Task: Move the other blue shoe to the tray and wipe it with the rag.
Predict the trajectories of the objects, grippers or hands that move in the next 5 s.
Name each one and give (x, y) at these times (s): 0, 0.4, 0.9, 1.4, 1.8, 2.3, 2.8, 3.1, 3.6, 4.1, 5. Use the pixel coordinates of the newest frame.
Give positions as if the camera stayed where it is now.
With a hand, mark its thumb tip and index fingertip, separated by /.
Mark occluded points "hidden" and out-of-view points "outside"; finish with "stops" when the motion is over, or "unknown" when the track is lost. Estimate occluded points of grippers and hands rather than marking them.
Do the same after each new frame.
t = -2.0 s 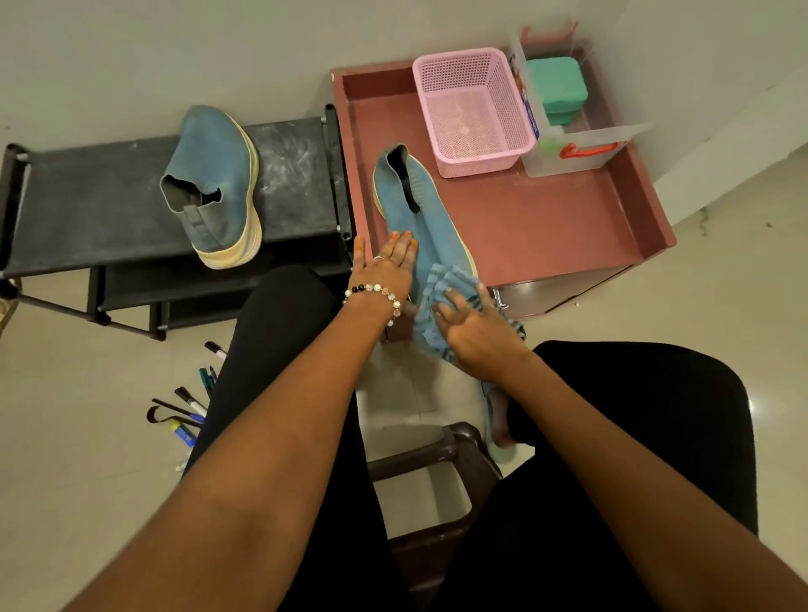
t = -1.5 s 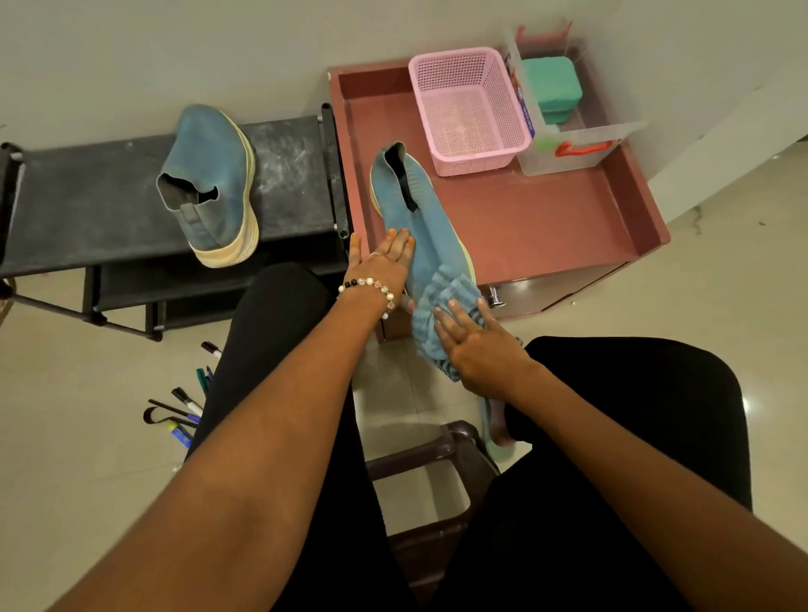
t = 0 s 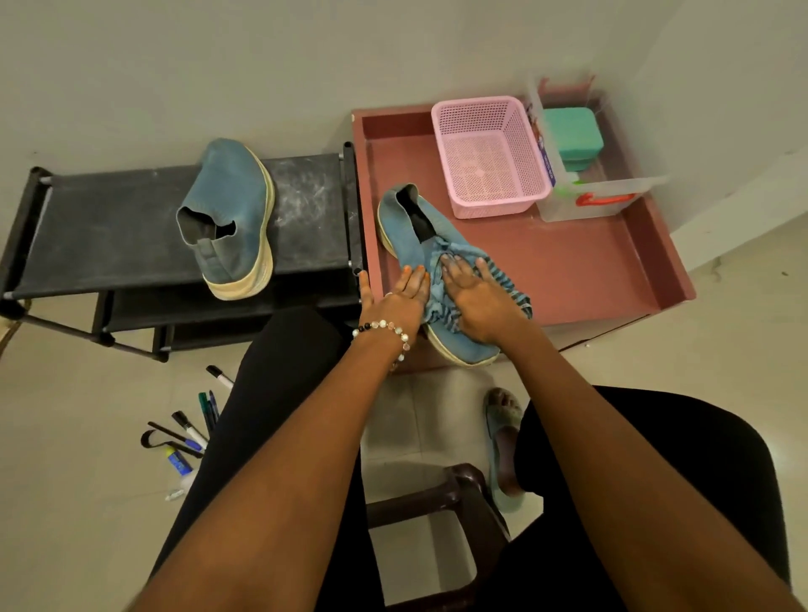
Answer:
blue striped rag: (465, 286) (466, 333) (455, 279) (461, 306) (463, 290) (456, 276) (464, 347) (458, 292) (470, 343) (451, 225) (490, 222)
left hand: (398, 312)/(426, 266) (427, 310)/(427, 267) (434, 296)/(427, 272) (433, 307)/(427, 268) (437, 311)/(428, 266) (438, 319)/(426, 264) stops
right hand: (454, 307)/(442, 259) (500, 353)/(459, 326) (472, 289)/(443, 257) (486, 307)/(462, 280) (473, 307)/(455, 265) (457, 280)/(455, 240) (496, 364)/(467, 319) (471, 298)/(460, 254) (505, 364)/(472, 320) (468, 245)/(445, 211) (504, 227)/(479, 204)

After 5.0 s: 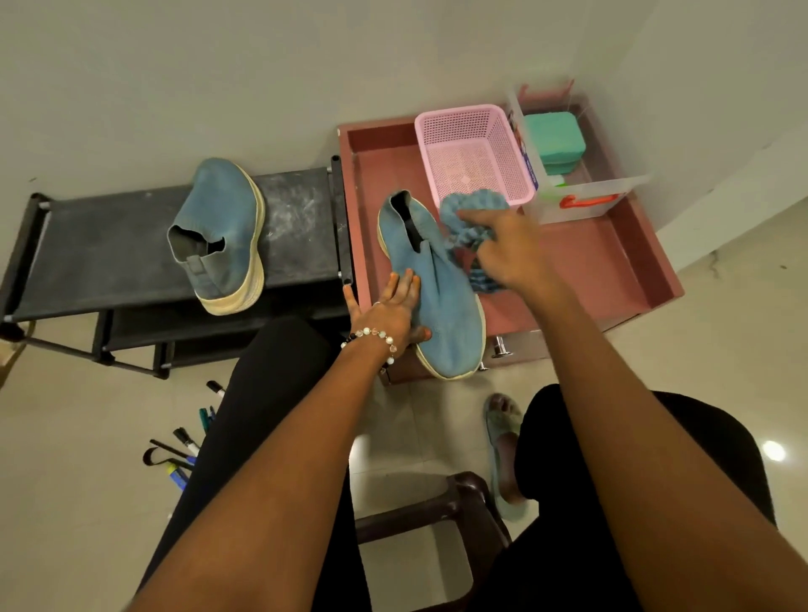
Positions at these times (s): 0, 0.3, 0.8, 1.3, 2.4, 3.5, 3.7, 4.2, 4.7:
blue slip-on shoe: (433, 283) (434, 284) (437, 283) (433, 279) (490, 291) (476, 293) stops
blue striped rag: (472, 230) (468, 279) (533, 379) (530, 326) (467, 306) (524, 302) (466, 318) (495, 315) (537, 299)
left hand: (429, 326)/(415, 271) (432, 325)/(418, 272) (415, 322)/(419, 286) (432, 360)/(434, 325) (416, 344)/(413, 283) (446, 338)/(419, 275) (431, 329)/(419, 276) (443, 338)/(422, 276) (449, 341)/(423, 275)
right hand: (485, 235)/(460, 212) (473, 323)/(450, 288) (562, 375)/(540, 366) (555, 327)/(542, 308) (445, 366)/(433, 308) (498, 326)/(507, 292) (451, 358)/(447, 310) (468, 340)/(476, 307) (516, 328)/(516, 313)

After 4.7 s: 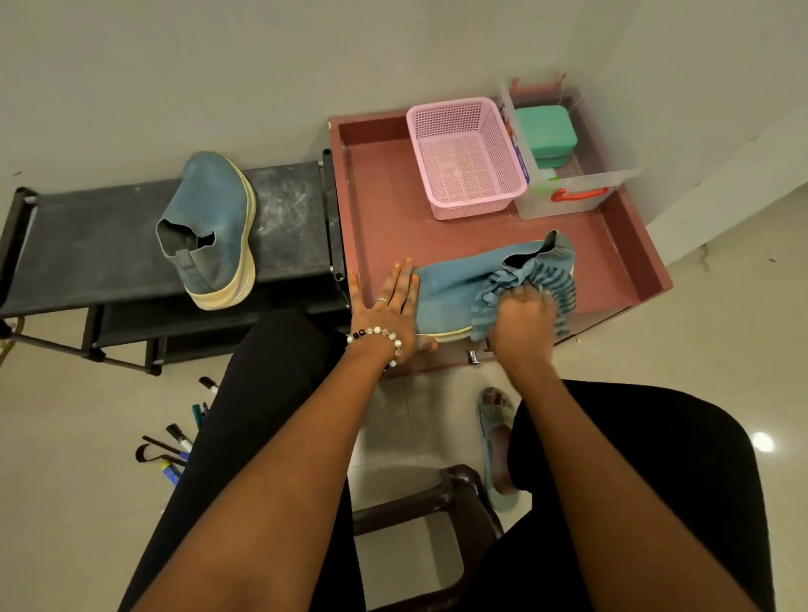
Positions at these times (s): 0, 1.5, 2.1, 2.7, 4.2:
blue striped rag: (526, 291) (549, 275) (541, 281) (516, 288) (498, 283)
left hand: (440, 333)/(413, 268) (438, 339)/(464, 285) (439, 347)/(463, 287) (439, 351)/(461, 291) (453, 361)/(462, 298)
right hand: (506, 321)/(506, 306) (513, 314)/(526, 268) (519, 310)/(512, 284) (501, 325)/(491, 288) (488, 326)/(481, 291)

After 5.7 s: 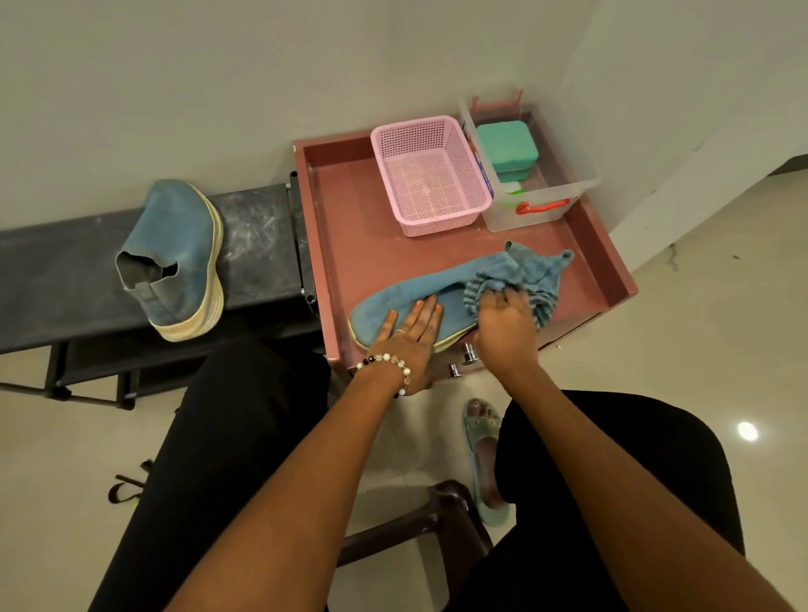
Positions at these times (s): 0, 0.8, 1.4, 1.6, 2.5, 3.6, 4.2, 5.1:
blue slip-on shoe: (446, 295) (449, 295) (448, 295) (447, 292) (447, 295) (450, 304) (443, 275) (444, 281)
blue striped rag: (519, 281) (528, 270) (523, 274) (476, 303) (516, 321) (562, 298) (446, 276) (461, 277)
left hand: (430, 372)/(435, 300) (435, 376)/(437, 301) (432, 374)/(437, 301) (431, 377)/(435, 314) (429, 371)/(437, 301) (414, 336)/(430, 306) (415, 326)/(407, 285) (414, 338)/(383, 269)
right hand: (492, 350)/(495, 323) (535, 306)/(525, 284) (526, 314)/(517, 293) (464, 343)/(451, 318) (552, 312)/(530, 285) (596, 297)/(590, 270) (440, 349)/(416, 286) (505, 324)/(459, 278)

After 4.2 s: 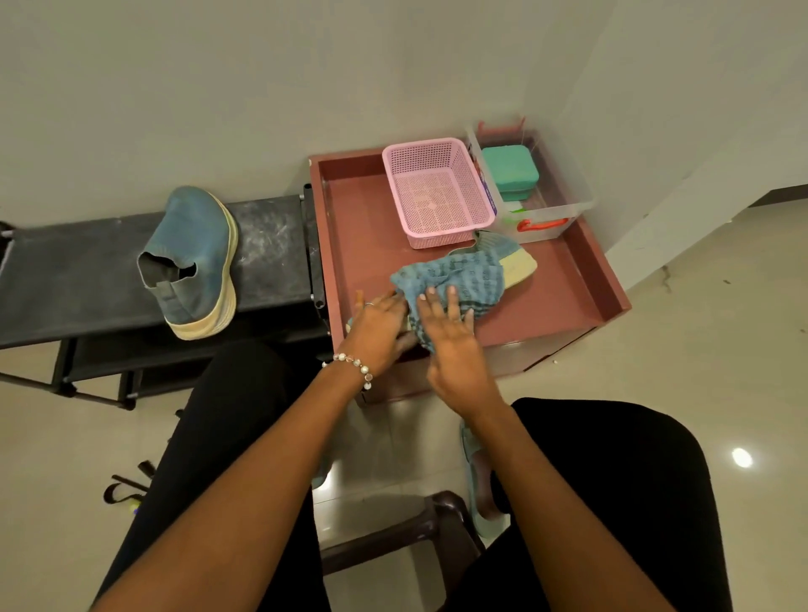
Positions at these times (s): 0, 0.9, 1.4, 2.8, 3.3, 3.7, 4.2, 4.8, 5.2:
blue slip-on shoe: (448, 285) (449, 291) (449, 291) (447, 301) (444, 310) (451, 319) (458, 318) stops
blue striped rag: (452, 285) (466, 288) (436, 310) (495, 336) (515, 314) (428, 355) (419, 322) (432, 326) (421, 329)
left hand: (420, 332)/(414, 293) (419, 343)/(392, 277) (400, 344)/(382, 272) (403, 349)/(413, 304) (381, 354)/(391, 317) (373, 331)/(382, 277) (372, 346)/(370, 292) (380, 346)/(377, 287) (361, 336)/(369, 291)
right hand: (445, 354)/(423, 294) (506, 333)/(463, 289) (419, 362)/(404, 326) (536, 318)/(516, 295) (476, 346)/(492, 306) (456, 328)/(436, 326) (409, 373)/(382, 330) (452, 364)/(418, 334) (432, 365)/(403, 339)

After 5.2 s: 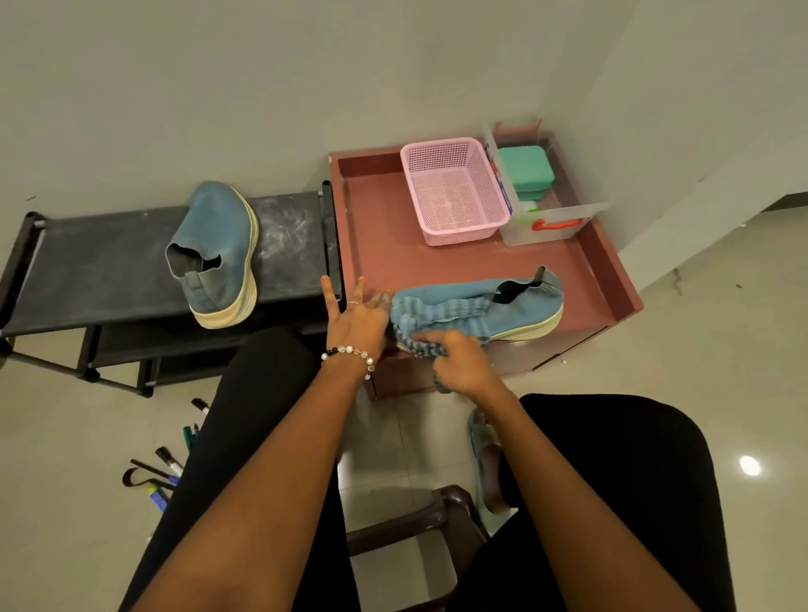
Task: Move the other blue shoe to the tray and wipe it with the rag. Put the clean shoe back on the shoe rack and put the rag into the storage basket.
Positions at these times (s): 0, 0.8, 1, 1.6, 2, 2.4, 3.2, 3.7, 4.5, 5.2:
blue slip-on shoe: (472, 310) (471, 305) (466, 310) (462, 310) (454, 280) (301, 261) (108, 253) (124, 258) (150, 259) (150, 259)
blue striped rag: (437, 323) (622, 286) (566, 278) (580, 276) (580, 276) (580, 276) (580, 276) (580, 276) (580, 276) (543, 270)
left hand: (377, 329)/(386, 286) (470, 314)/(474, 310) (448, 299)/(455, 296) (450, 316)/(454, 323) (498, 307)/(457, 331) (346, 321)/(269, 310) (51, 275)/(54, 262) (62, 274)/(73, 269) (419, 289)/(432, 287) (481, 274)/(463, 263)
right hand: (447, 358)/(418, 333) (644, 263)/(647, 251) (577, 280)/(580, 268) (517, 270)/(507, 262) (527, 284)/(531, 290) (359, 306)/(365, 316) (134, 264)/(141, 271) (142, 281)/(142, 289) (553, 303)/(549, 301) (562, 281)/(563, 277)

